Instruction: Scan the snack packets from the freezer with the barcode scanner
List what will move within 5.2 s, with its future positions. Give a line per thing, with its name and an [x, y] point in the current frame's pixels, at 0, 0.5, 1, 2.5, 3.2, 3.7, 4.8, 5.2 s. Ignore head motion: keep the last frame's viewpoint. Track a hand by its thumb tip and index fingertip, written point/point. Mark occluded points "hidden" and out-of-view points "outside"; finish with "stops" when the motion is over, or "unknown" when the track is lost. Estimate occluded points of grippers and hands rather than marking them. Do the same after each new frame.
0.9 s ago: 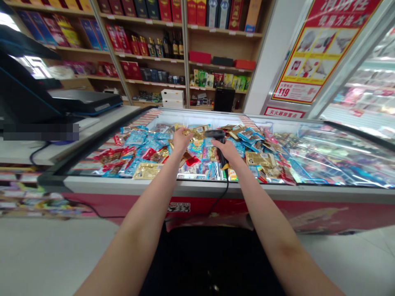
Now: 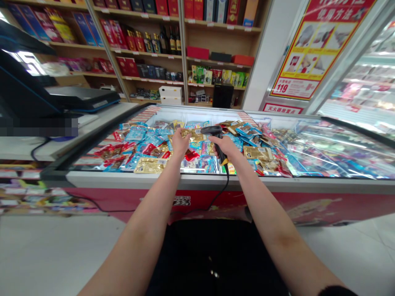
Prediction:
black and yellow barcode scanner: [217, 139] [219, 141] [254, 134] [211, 142] [204, 145] [206, 145] [215, 140] [218, 136]
gold snack packet: [191, 135] [192, 135] [227, 126] hidden hidden hidden hidden hidden
red snack packet: hidden hidden hidden [183, 148] [179, 145] [187, 152] [193, 131] [195, 129]
left hand: [189, 134]/[187, 131] [190, 134]/[186, 131] [222, 130]/[219, 124] [179, 141]/[171, 135] [172, 141]/[171, 137] [196, 153]/[184, 144] [193, 140]/[192, 133] [195, 135]/[193, 135]
right hand: [208, 138]/[214, 145] [211, 139]/[215, 145] [248, 128]/[251, 134] [203, 139]/[207, 144] [195, 142]/[201, 147] [198, 142]/[203, 147] [207, 136]/[212, 143] [210, 133]/[214, 141]

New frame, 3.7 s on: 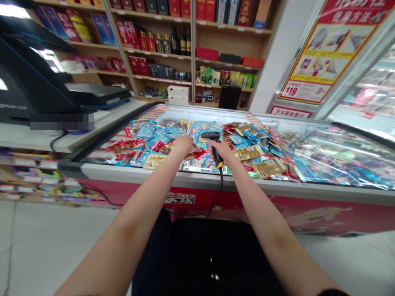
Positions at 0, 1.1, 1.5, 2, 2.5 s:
black and yellow barcode scanner: [214, 145] [224, 140] [227, 136] [229, 136] [244, 135]
red snack packet: [194, 150] [200, 131] [203, 128] [204, 128] hidden
left hand: [203, 152]/[191, 143] [201, 139]/[200, 132] [203, 135]/[201, 134] [203, 134]/[203, 133] unknown
right hand: [206, 142]/[211, 146] [215, 136]/[220, 143] [219, 133]/[223, 141] [220, 134]/[225, 142] [237, 130]/[240, 137]

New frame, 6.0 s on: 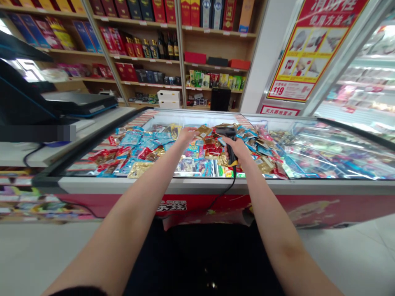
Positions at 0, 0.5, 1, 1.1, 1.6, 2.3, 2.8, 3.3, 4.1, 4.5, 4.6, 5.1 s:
black and yellow barcode scanner: [230, 141] [233, 143] [212, 145] [208, 147] [191, 150] [195, 150] [199, 148] [202, 150] [202, 150] [214, 146] [225, 142] [233, 142]
gold snack packet: [203, 132] [212, 137] [210, 138] [210, 138] [207, 139] [207, 139] [207, 139] hidden hidden hidden hidden hidden
blue snack packet: hidden hidden hidden hidden hidden [150, 136] [173, 142] [177, 140] [176, 139] [189, 136] [200, 133] [214, 137]
left hand: [199, 134]/[197, 131] [206, 141]/[208, 138] [177, 138]/[177, 135] [171, 138]/[168, 136] [173, 146]/[160, 142] [154, 145]/[152, 140] [174, 138]/[170, 137] [179, 134]/[176, 134] [177, 133]/[174, 133] [189, 133]/[185, 131] [198, 133]/[197, 128] [207, 138]/[206, 134]
right hand: [221, 139]/[225, 144] [224, 138]/[229, 143] [203, 144]/[209, 147] [197, 145]/[204, 148] [178, 148]/[188, 152] [184, 149]/[191, 154] [189, 146]/[195, 150] [192, 150]/[199, 152] [194, 152]/[199, 155] [207, 146]/[212, 149] [216, 141]/[222, 145] [225, 140]/[230, 144]

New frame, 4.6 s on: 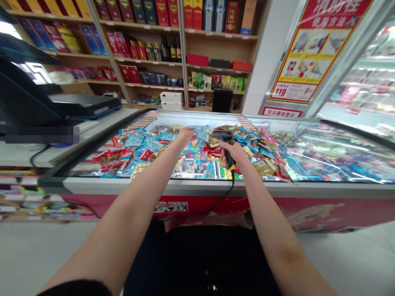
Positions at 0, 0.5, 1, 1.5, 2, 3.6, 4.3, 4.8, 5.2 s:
black and yellow barcode scanner: [226, 144] [235, 144] [208, 147] [198, 149] [202, 148] [220, 150] [242, 147] [223, 151] [204, 154]
blue snack packet: [201, 134] [215, 138] [217, 140] [217, 140] [217, 140] hidden hidden hidden hidden
blue snack packet: hidden hidden [165, 132] [165, 132] [176, 131] [193, 139] [224, 146] [222, 149] [221, 151]
left hand: [199, 135]/[198, 130] [208, 140]/[208, 135] [173, 138]/[167, 134] [169, 139]/[162, 129] [180, 133]/[175, 131] [196, 139]/[190, 138] [220, 149]/[219, 139] [198, 146]/[197, 140] [180, 151]/[169, 147]
right hand: [218, 143]/[223, 146] [226, 141]/[232, 145] [198, 145]/[205, 149] [189, 147]/[194, 150] [193, 146]/[199, 150] [212, 148]/[217, 154] [234, 143]/[238, 149] [215, 147]/[220, 152] [193, 152]/[201, 156]

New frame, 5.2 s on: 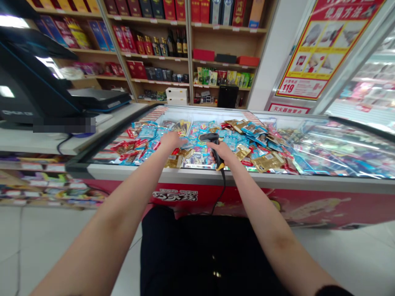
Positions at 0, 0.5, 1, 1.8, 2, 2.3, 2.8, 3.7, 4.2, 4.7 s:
black and yellow barcode scanner: [214, 146] [209, 148] [214, 147] [219, 146] [220, 145] [223, 144] [250, 140] [233, 144] [214, 149] [213, 149]
blue snack packet: [186, 146] [187, 143] [191, 137] [196, 133] [198, 133] [199, 131] [223, 128] hidden hidden hidden
gold snack packet: hidden hidden [187, 151] [187, 151] [187, 151] [187, 151] [187, 151] [184, 150] [183, 150] [180, 137]
left hand: [189, 143]/[179, 139] [192, 145]/[181, 134] [188, 138]/[186, 131] [196, 133]/[191, 129] [197, 133]/[192, 129] [199, 133]/[194, 128] [220, 130]/[217, 124] [200, 139]/[200, 134] [189, 152]/[179, 142] [184, 146]/[177, 131]
right hand: [203, 143]/[211, 147] [199, 146]/[206, 150] [204, 145]/[210, 148] [211, 145]/[216, 152] [212, 144]/[217, 152] [214, 143]/[220, 151] [243, 136]/[247, 143] [225, 141]/[230, 147] [203, 147]/[210, 152] [204, 147]/[210, 152]

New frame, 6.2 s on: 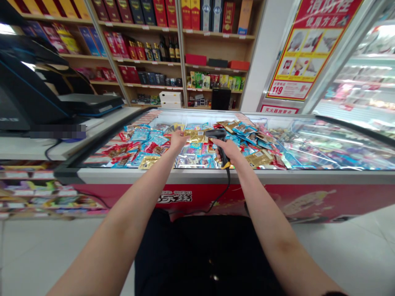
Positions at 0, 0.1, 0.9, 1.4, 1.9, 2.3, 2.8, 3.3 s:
black and yellow barcode scanner: [220, 142] [220, 142] [249, 138] [239, 141] [217, 145] [202, 150] [203, 149] [212, 141]
gold snack packet: [194, 136] [195, 136] [228, 130] [223, 132] stops
blue snack packet: hidden hidden hidden hidden hidden [159, 139] [161, 129] [192, 136]
left hand: [191, 138]/[186, 136] [191, 138]/[186, 135] [223, 137]/[219, 128] [219, 137]/[216, 132] [178, 138]/[176, 133] [165, 147]/[155, 141] [158, 135]/[158, 129] [188, 138]/[186, 136]
right hand: [212, 141]/[217, 149] [213, 140]/[217, 148] [242, 134]/[246, 141] [232, 138]/[236, 143] [209, 144]/[214, 148] [194, 148]/[199, 152] [193, 146]/[200, 150] [204, 137]/[207, 144]

